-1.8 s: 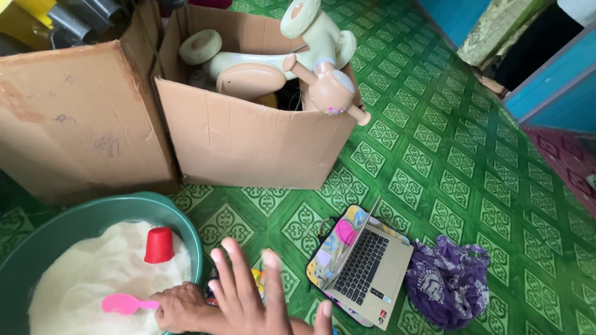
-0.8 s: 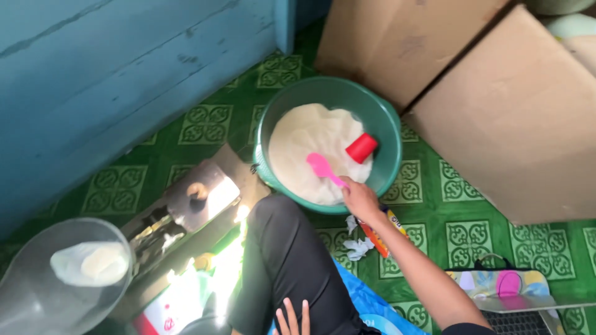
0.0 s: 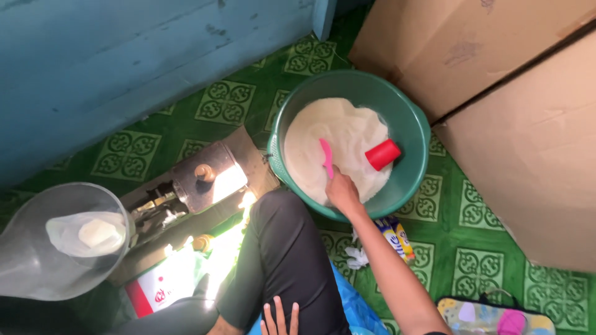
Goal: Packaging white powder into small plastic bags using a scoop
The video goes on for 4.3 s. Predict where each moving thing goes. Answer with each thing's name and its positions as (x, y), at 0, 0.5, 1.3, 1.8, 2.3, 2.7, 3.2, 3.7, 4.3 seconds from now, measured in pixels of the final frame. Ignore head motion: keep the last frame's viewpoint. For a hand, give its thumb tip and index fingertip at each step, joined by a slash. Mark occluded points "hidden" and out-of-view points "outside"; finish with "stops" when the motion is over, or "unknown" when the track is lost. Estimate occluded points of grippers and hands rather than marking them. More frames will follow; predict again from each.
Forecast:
pink plastic spoon: (328, 157) (342, 166) (338, 175) (344, 177) (330, 171) (230, 198) (57, 270) (29, 274) (2, 281)
left hand: (290, 319)/(295, 303) (291, 316)/(295, 304) (288, 319)/(294, 304) (284, 320)/(292, 302) (263, 321)/(229, 304) (264, 320)/(229, 305) outside/(217, 312) (249, 331)/(224, 305) (262, 318)/(208, 316)
right hand: (333, 178)/(329, 167) (355, 185)/(352, 172) (354, 189)/(353, 183) (357, 194)/(358, 184) (348, 190)/(349, 175) (258, 213)/(252, 190) (81, 275)/(81, 255) (40, 278)/(54, 255) (6, 282)/(31, 258)

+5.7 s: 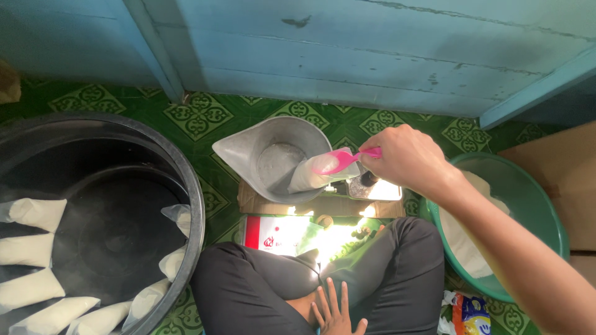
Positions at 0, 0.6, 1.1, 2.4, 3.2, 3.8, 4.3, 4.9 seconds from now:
pink plastic spoon: (346, 160) (344, 159) (348, 166) (343, 169) (361, 166) (363, 169) (374, 168) (508, 190)
small plastic bag of white powder: (313, 173) (313, 173) (313, 173) (327, 160) (325, 169) (325, 169) (325, 171) (333, 164)
left hand: (370, 314)/(344, 282) (368, 316)/(344, 283) (366, 319)/(344, 283) (330, 168)/(328, 166) (325, 166)/(322, 161) (322, 168)/(323, 162) (322, 196)/(322, 182) outside/(390, 300)
right hand: (370, 154)/(362, 154) (365, 155)/(359, 153) (367, 172)/(357, 158) (377, 181)/(370, 184) (392, 178)/(386, 175) (395, 180)/(387, 174) (404, 182)/(395, 174) (530, 220)/(535, 200)

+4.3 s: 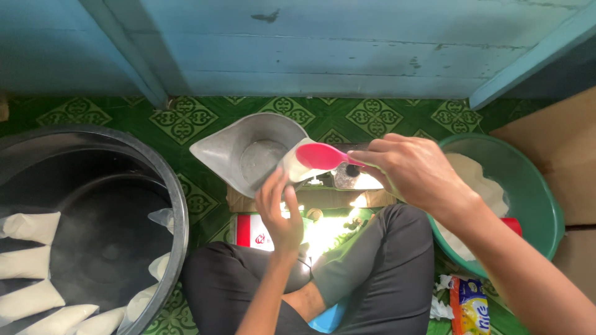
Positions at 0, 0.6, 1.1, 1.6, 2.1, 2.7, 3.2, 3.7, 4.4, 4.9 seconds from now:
pink plastic spoon: (332, 157) (472, 169) (485, 219) (457, 202) (461, 198) (481, 214) (481, 217) (488, 224) (490, 222) (498, 212)
left hand: (289, 189)/(289, 176) outside/(378, 287) outside/(380, 287) (375, 301)/(378, 285) (366, 303)/(369, 287) (363, 304)/(367, 289) (360, 304)/(362, 289) (367, 301)/(369, 287) (372, 301)/(376, 285) (380, 303)/(387, 286)
right hand: (362, 169)/(354, 162) (493, 197)/(499, 177) (499, 243)/(493, 236) (466, 226)/(461, 219) (470, 221)/(461, 212) (496, 234)/(489, 229) (500, 237)/(491, 233) (498, 244)/(497, 235) (502, 240)/(501, 235) (514, 232)/(514, 224)

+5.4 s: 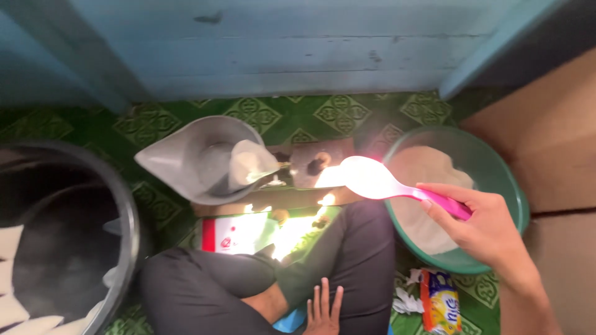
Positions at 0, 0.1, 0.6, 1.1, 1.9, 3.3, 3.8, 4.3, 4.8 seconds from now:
pink plastic spoon: (399, 188) (373, 187) (313, 172) (306, 171) (275, 163) (251, 153) (248, 157) (251, 158) (247, 163)
left hand: (330, 309)/(339, 286) (330, 309)/(339, 287) (304, 272)/(308, 259) (233, 139)/(235, 128) (251, 138)/(256, 143) (222, 234)/(234, 231) (309, 310)/(310, 316) (308, 302)/(293, 309) (310, 300)/(294, 310)
right hand: (424, 205)/(420, 190) (401, 199)/(395, 186) (335, 183)/(334, 169) (329, 180)/(327, 169) (295, 166)/(297, 160) (266, 148)/(273, 147) (266, 153)/(270, 147) (261, 160)/(261, 150) (287, 164)/(264, 159)

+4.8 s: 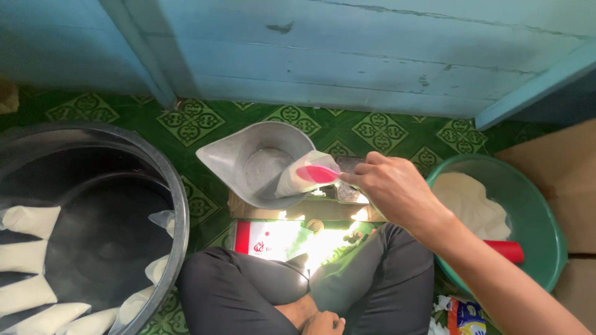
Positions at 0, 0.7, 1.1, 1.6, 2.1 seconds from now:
pink plastic spoon: (323, 175) (423, 171) (510, 242) (472, 229) (461, 217)
left hand: (345, 317)/(330, 326) (344, 317)/(342, 332) (341, 314)/(336, 333) (338, 315)/(331, 329) (337, 316)/(329, 328)
right hand: (365, 182)/(341, 173) (448, 198)/(449, 177) (519, 267)/(518, 256) (472, 258)/(475, 243) (466, 240)/(461, 228)

